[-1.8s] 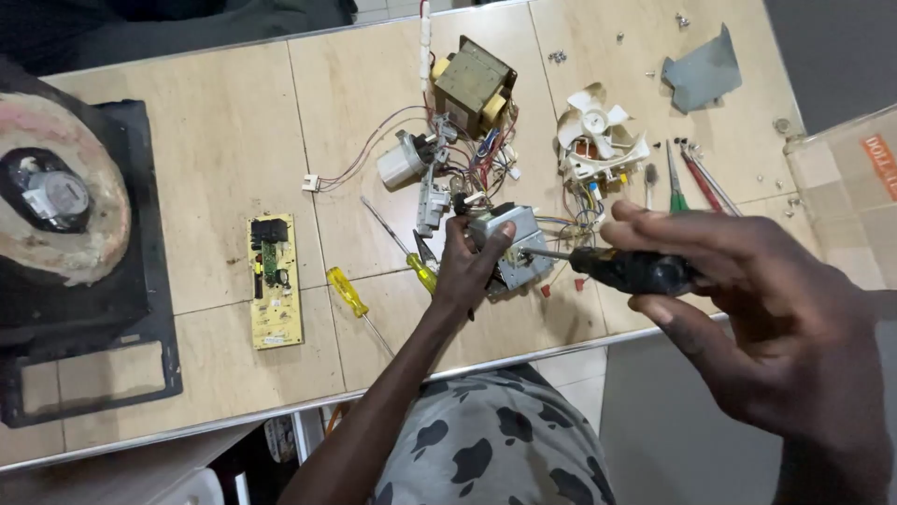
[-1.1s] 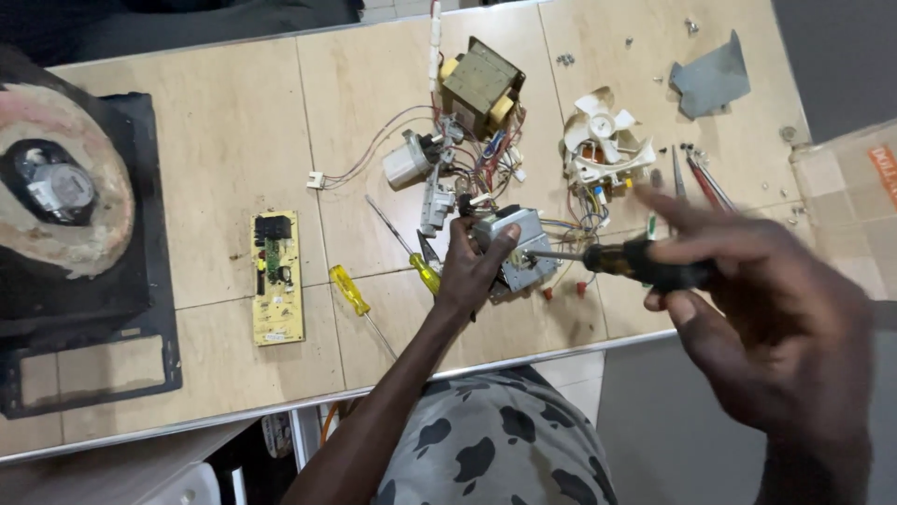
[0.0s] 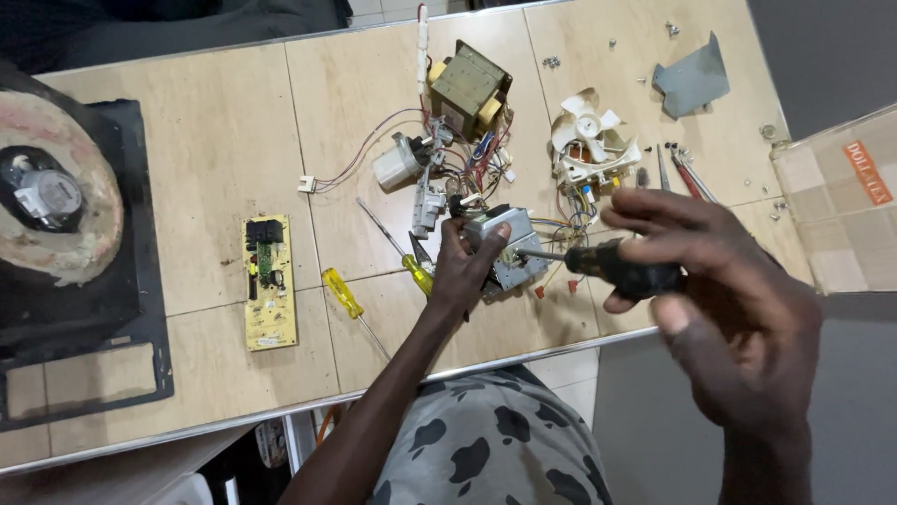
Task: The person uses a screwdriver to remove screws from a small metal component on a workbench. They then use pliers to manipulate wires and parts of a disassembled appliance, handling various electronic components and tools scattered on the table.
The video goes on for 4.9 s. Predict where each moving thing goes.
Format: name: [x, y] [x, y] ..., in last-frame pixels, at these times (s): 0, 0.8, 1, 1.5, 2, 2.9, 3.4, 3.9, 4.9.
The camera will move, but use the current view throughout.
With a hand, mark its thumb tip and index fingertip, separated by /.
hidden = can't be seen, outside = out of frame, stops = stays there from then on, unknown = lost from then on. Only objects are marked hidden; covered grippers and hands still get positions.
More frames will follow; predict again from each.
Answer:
long black-handled screwdriver: [594, 261] [606, 249] [612, 251] [649, 223] [557, 254] [540, 245] [709, 272] [755, 322] [657, 300]
right hand: [659, 302]/[627, 254] [673, 280]/[686, 247] [623, 268]/[719, 233] [732, 235]/[746, 184] [526, 255]/[536, 249] [519, 250]/[522, 249] [676, 271]/[682, 262] [727, 289]/[740, 289] [701, 308]/[730, 297]

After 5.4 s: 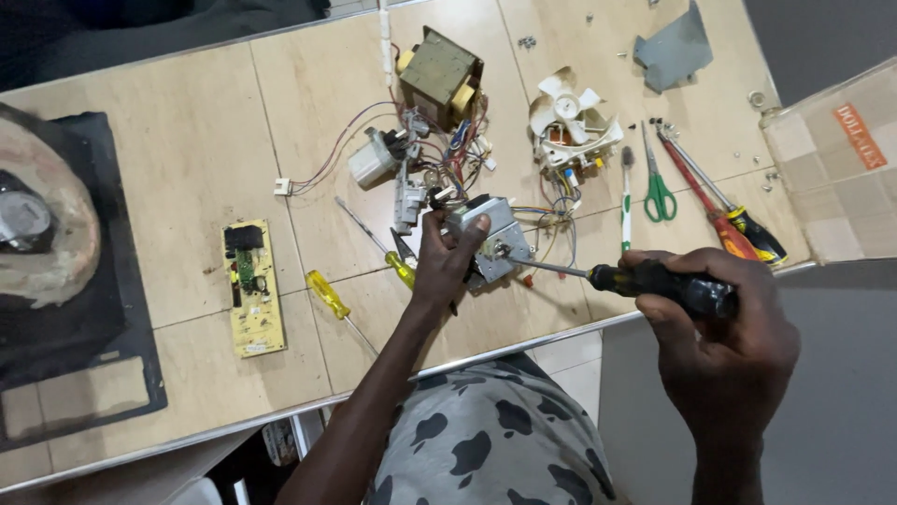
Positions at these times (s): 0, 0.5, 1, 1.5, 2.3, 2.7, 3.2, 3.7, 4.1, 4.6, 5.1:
long black-handled screwdriver: [617, 279] [602, 283] [604, 286] [583, 291] [594, 269] [597, 290] [605, 286] [589, 296] [584, 286] [612, 299] [584, 286]
right hand: [644, 288]/[679, 266] [637, 314]/[653, 275] [633, 291]/[660, 248] [606, 354]/[574, 288] [627, 257]/[666, 260] [741, 335]/[617, 333] [610, 288]/[682, 331] [638, 319]/[612, 293] [565, 292]/[623, 237] [633, 331]/[649, 309] [583, 300]/[633, 307]

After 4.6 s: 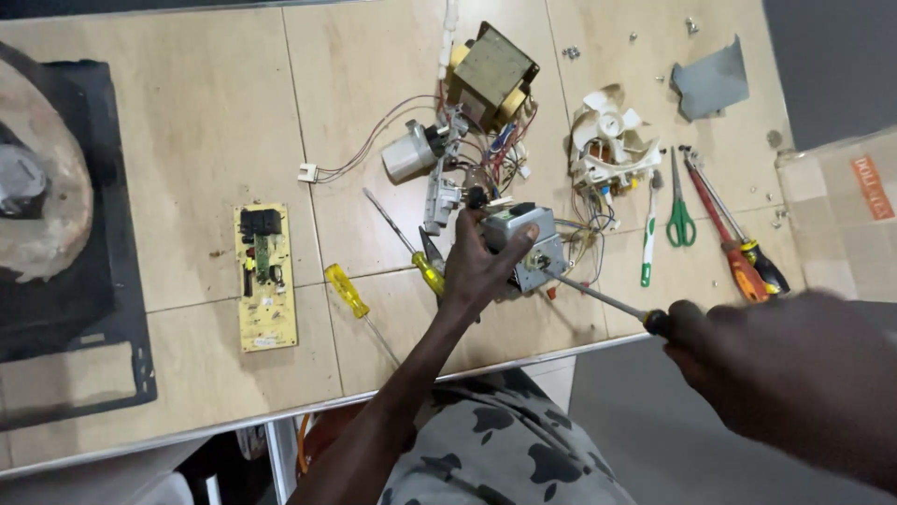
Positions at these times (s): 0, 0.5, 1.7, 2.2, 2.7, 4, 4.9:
long black-handled screwdriver: [659, 323] [647, 310] [644, 307] [645, 323] [651, 287] [693, 318] [692, 316]
right hand: [682, 357]/[696, 336] [644, 325]/[700, 336] [693, 359]/[648, 295] [716, 368]/[654, 298] [691, 321]/[672, 318] [737, 353]/[728, 324] [721, 352]/[766, 323]

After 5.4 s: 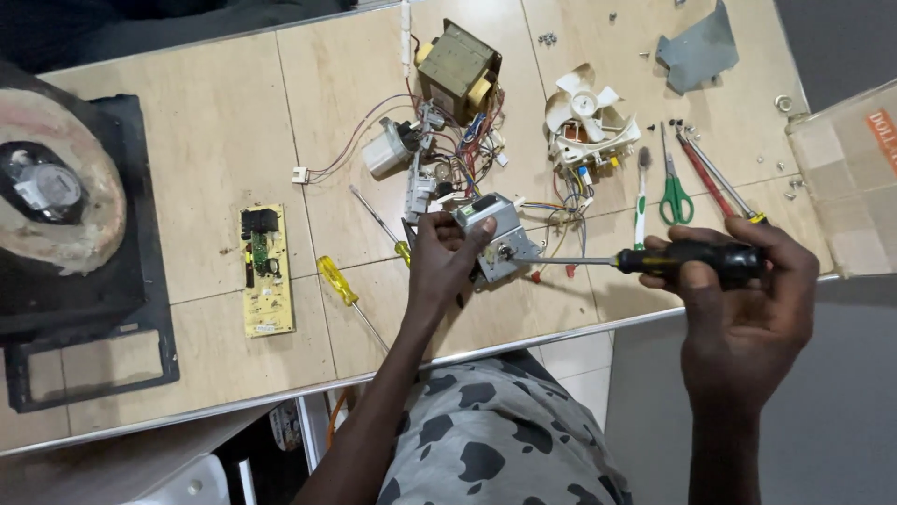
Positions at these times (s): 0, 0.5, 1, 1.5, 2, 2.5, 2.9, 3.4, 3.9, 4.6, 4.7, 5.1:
long black-handled screwdriver: [638, 261] [653, 283] [646, 269] [632, 272] [643, 288] [633, 285] [623, 285] [615, 284] [609, 284] [517, 338] [507, 338] [547, 304]
left hand: [486, 222]/[455, 219] [474, 249]/[447, 229] [497, 267]/[483, 240] [498, 263]/[486, 244] [496, 266]/[486, 245] [493, 268]/[507, 241] [494, 270]/[500, 248] stops
right hand: [700, 262]/[735, 228] [715, 306]/[759, 285] [718, 271]/[747, 250] [708, 273]/[709, 262] [715, 301]/[751, 281] [694, 298]/[737, 284] [680, 305]/[725, 286] [665, 301]/[711, 284] [656, 298]/[702, 287] [505, 411]/[522, 390] [501, 407]/[506, 395] [596, 354]/[582, 321]

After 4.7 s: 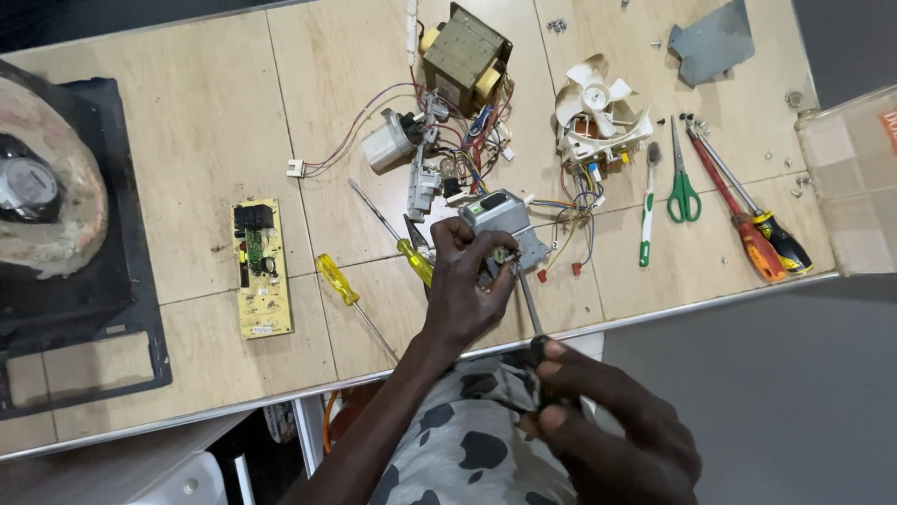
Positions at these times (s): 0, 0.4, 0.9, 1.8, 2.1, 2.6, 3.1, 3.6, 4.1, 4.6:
long black-handled screwdriver: [544, 352] [587, 316] [587, 326] [615, 318] [610, 318] [634, 305] [637, 298] [647, 282] [648, 290] [686, 291]
left hand: [507, 266]/[512, 247] [507, 265]/[510, 249] [509, 267]/[510, 245] [515, 268]/[515, 245] [527, 267]/[514, 247] [517, 267]/[515, 244] [530, 264]/[515, 245] stops
right hand: [539, 426]/[546, 415] [643, 371]/[626, 336] [629, 383]/[622, 369] [626, 354]/[672, 335] [662, 380]/[667, 341] [684, 352]/[708, 311] [711, 351]/[721, 311] [696, 329]/[732, 263] [682, 314]/[738, 290] [753, 327]/[808, 280]

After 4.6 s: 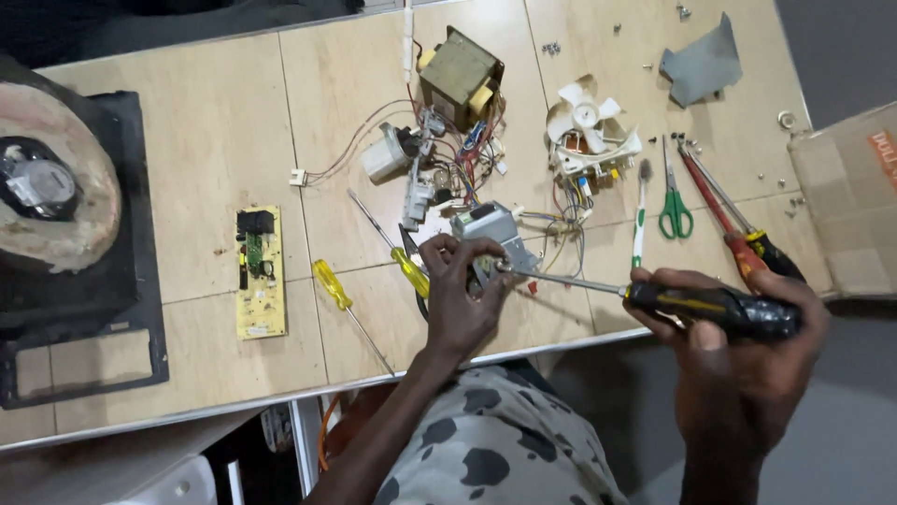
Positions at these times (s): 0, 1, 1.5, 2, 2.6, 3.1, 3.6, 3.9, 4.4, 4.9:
long black-handled screwdriver: [645, 296] [633, 289] [621, 283] [630, 292] [642, 318] [831, 422] [851, 445] [738, 357] [628, 294] [613, 298]
left hand: [509, 275]/[499, 255] [502, 284]/[495, 249] [503, 275]/[500, 253] [498, 273]/[496, 253] [537, 301]/[544, 276] [707, 311]/[692, 307] [710, 289]/[737, 262] [627, 324]/[628, 314] [505, 282]/[497, 250] [507, 271]/[501, 258]
right hand: [704, 330]/[759, 286] [701, 305]/[718, 274] [691, 294]/[697, 274] [698, 308]/[702, 292] [717, 330]/[717, 310] outside outside [817, 362]/[811, 359] [679, 281]/[682, 285] [653, 270]/[681, 280]

